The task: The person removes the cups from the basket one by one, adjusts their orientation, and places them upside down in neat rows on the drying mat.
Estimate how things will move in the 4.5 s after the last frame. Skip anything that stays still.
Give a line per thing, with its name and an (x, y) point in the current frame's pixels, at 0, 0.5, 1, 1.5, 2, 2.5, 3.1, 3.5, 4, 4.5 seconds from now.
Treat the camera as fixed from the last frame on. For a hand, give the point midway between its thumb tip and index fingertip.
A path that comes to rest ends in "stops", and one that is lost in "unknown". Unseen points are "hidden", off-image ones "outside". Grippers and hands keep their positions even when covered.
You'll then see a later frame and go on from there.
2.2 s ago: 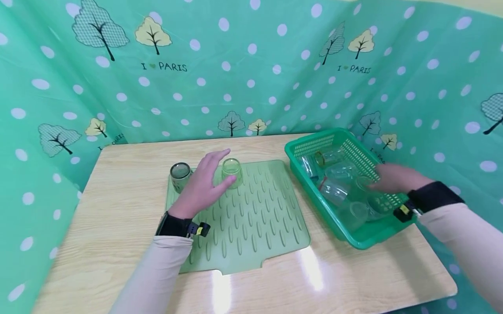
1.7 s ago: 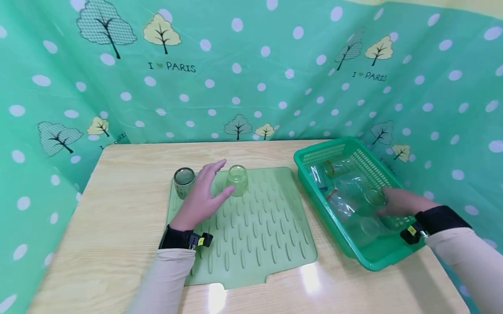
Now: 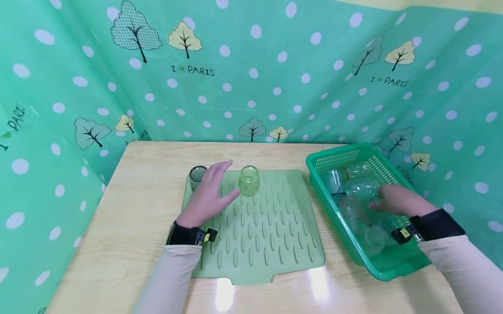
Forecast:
light green glass cup: (378, 204) (379, 199) (390, 181) (323, 175) (291, 183) (289, 187) stops
left hand: (232, 177) (232, 172) (245, 172) (273, 176) (286, 186) (282, 187) (281, 185) (283, 187) stops
right hand: (375, 205) (376, 200) (383, 180) (325, 173) (290, 180) (285, 184) (291, 203) (275, 232) stops

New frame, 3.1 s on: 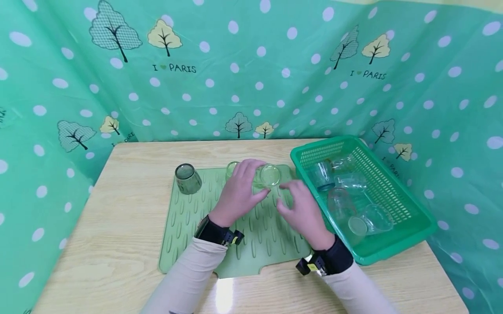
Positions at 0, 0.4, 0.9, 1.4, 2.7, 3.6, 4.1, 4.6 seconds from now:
light green glass cup: (269, 177) (269, 179) (273, 181) (273, 181) (280, 176) stops
left hand: (264, 177) (267, 179) (269, 179) (271, 179) (275, 175) (230, 181) (191, 178) (201, 179)
right hand: (275, 195) (262, 226) (265, 224) (264, 223) (266, 223) (262, 199) (257, 185) (258, 181)

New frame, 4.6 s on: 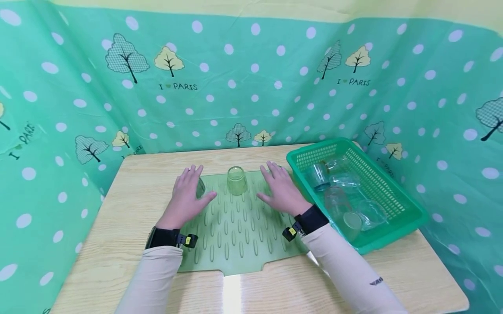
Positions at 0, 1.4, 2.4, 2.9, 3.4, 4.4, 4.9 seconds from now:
frosted translucent cup: (351, 225) (351, 225) (351, 225) (351, 225) (343, 209) (345, 210) (354, 199)
left hand: (204, 180) (228, 183) (207, 169) (200, 166) (197, 165) (198, 168) (213, 180)
right hand: (257, 181) (313, 184) (341, 216) (341, 215) (341, 213) (340, 214) (356, 199)

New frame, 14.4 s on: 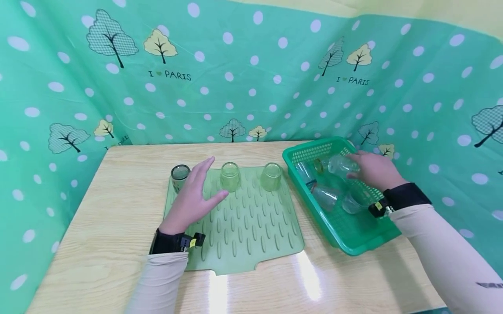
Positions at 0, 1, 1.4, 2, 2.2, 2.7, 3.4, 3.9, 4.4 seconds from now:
clear glass tumbler: (343, 166) (270, 173) (248, 184) (237, 189) (235, 191) (226, 193) (227, 206) (232, 208) (233, 210)
left hand: (217, 175) (219, 179) (223, 179) (225, 181) (226, 184) (227, 190) (229, 201) (236, 204) (237, 202)
right hand: (346, 167) (273, 174) (253, 185) (242, 190) (239, 192) (233, 196) (250, 211) (250, 210) (244, 186)

